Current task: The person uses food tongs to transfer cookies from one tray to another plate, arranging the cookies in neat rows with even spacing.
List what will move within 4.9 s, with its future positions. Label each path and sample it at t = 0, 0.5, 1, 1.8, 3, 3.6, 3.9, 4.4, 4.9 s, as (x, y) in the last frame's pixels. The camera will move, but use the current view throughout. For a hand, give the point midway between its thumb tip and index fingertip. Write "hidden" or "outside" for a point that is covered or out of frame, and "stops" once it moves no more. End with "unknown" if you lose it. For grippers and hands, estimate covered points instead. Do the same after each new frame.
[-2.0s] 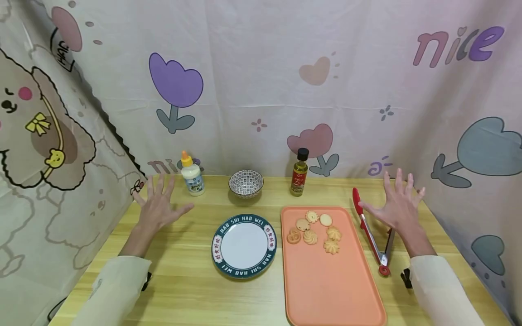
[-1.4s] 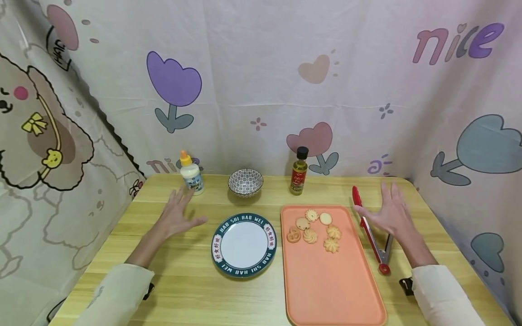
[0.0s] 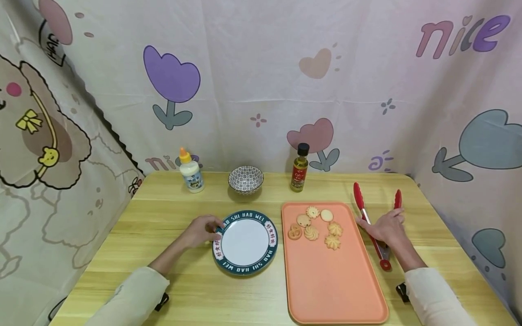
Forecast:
red and steel food tongs: (380, 228) (382, 227) (384, 221) (363, 218) (361, 241) (361, 241) (361, 240) (349, 228) (316, 220)
golden swirl cookie: (311, 233) (311, 233) (311, 233) (311, 233) (311, 233) (311, 231) (311, 229) (299, 221) (271, 215)
right hand: (377, 215) (380, 215) (379, 214) (356, 224) (346, 245) (345, 247) (345, 244) (334, 232) (301, 225)

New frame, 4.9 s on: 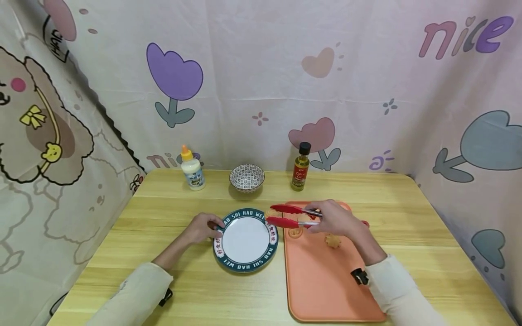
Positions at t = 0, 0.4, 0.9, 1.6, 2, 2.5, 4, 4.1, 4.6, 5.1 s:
red and steel food tongs: (316, 219) (293, 218) (279, 221) (280, 222) (290, 222) (313, 225) (342, 236) (342, 235) (342, 234) (326, 223)
golden swirl cookie: (272, 214) (252, 215) (239, 221) stops
pretzel-shaped cookie: (295, 232) (295, 232) (295, 232) (295, 232) (295, 232) (295, 232) (295, 231) (295, 231) (293, 228) (280, 218)
right hand: (302, 224) (280, 224) (265, 227) (265, 227) (277, 227) (299, 230) (326, 240) (326, 241) (325, 237) (310, 228)

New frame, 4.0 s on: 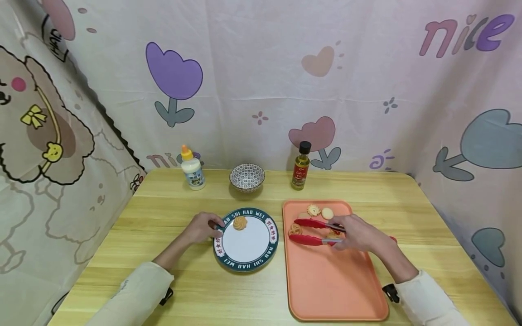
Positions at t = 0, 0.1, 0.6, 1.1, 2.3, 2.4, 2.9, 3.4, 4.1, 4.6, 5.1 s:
red and steel food tongs: (343, 235) (342, 234) (342, 233) (326, 222) (293, 222) (293, 222) (307, 221) (334, 222) (347, 226) stops
pretzel-shaped cookie: (295, 230) (295, 230) (293, 227) (281, 218) (253, 220) stops
right hand: (326, 239) (326, 240) (325, 236) (311, 227) (280, 228) (280, 228) (291, 226) (319, 225) (332, 229) stops

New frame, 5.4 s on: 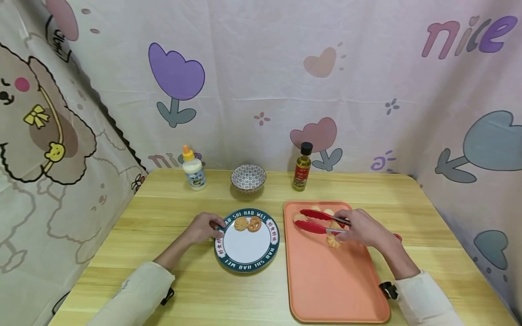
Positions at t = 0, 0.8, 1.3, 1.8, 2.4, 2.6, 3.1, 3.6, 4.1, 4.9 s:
red and steel food tongs: (347, 227) (307, 220) (283, 225) (274, 232) (272, 235) (274, 235) (296, 230) (329, 224) (348, 222) (355, 222)
round chocolate chip cookie: (299, 217) (263, 215) (240, 223) (232, 233) (231, 238) stops
right hand: (331, 230) (292, 225) (269, 230) (260, 237) (258, 240) (261, 240) (282, 234) (315, 227) (332, 223) (340, 224)

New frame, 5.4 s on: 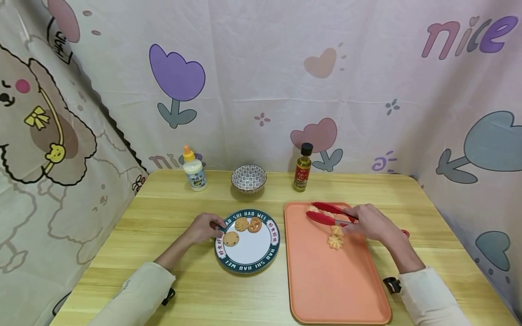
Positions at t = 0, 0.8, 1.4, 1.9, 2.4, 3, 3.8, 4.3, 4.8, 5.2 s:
red and steel food tongs: (356, 221) (330, 221) (301, 230) (291, 236) (291, 236) (327, 220) (365, 224) (373, 228) (373, 229) (369, 226)
pale scalloped cookie: (312, 209) (286, 212) (257, 226) (248, 236) stops
right hand: (340, 222) (313, 225) (285, 234) (275, 241) (276, 240) (308, 223) (347, 222) (355, 228) (355, 228) (352, 224)

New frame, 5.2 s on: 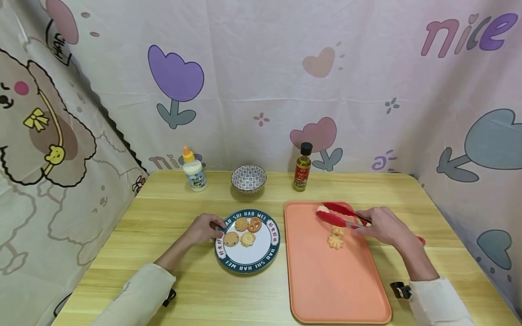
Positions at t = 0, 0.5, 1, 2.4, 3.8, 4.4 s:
red and steel food tongs: (369, 225) (349, 221) (321, 225) (316, 232) (380, 237) (391, 243)
plain pale round cookie: (323, 209) (302, 208) (277, 217) (263, 236) stops
right hand: (352, 224) (330, 222) (306, 228) (300, 236) (360, 236) (372, 241)

